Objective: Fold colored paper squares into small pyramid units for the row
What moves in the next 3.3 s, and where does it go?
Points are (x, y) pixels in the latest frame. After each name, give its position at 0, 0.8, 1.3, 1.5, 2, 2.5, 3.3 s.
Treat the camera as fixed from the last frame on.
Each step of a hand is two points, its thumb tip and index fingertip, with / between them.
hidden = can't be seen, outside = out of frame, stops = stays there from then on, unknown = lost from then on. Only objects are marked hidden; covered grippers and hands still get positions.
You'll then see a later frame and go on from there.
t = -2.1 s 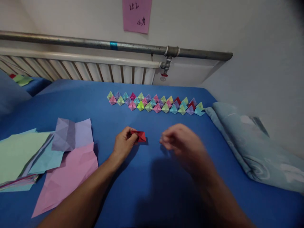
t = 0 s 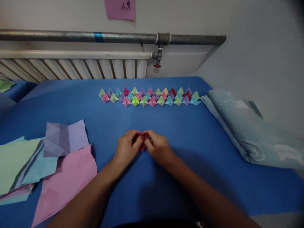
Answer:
right hand: (146, 137)/(143, 140) (144, 137)/(143, 142) (146, 137)/(143, 140) (146, 137)/(143, 140) (147, 135)/(144, 135) (147, 137)/(144, 133) (156, 136)/(148, 136)

